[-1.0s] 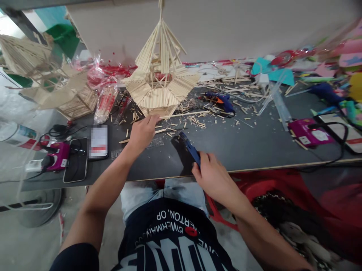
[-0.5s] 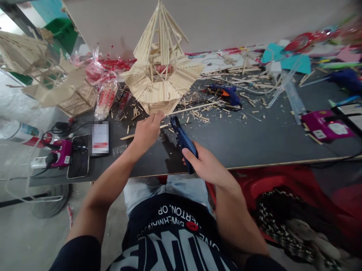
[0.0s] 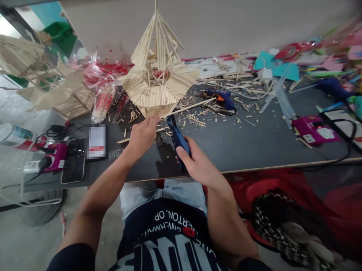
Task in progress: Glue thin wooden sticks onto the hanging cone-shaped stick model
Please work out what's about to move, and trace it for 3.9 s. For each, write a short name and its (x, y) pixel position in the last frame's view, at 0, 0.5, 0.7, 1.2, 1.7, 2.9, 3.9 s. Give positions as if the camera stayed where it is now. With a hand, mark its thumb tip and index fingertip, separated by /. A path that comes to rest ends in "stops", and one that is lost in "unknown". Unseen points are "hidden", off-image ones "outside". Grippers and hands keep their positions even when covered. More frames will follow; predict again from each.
long thin wooden stick: (188, 108) (191, 119) (193, 117) (195, 116) (194, 117) (193, 117) (191, 116)
left hand: (156, 122)/(157, 121) (161, 125)/(162, 124) stops
right hand: (178, 148)/(178, 139) (176, 145)/(175, 143) (176, 145)/(175, 143) (177, 147)/(176, 143) (175, 149)/(175, 144) (175, 150)/(174, 142) (172, 148)/(172, 154)

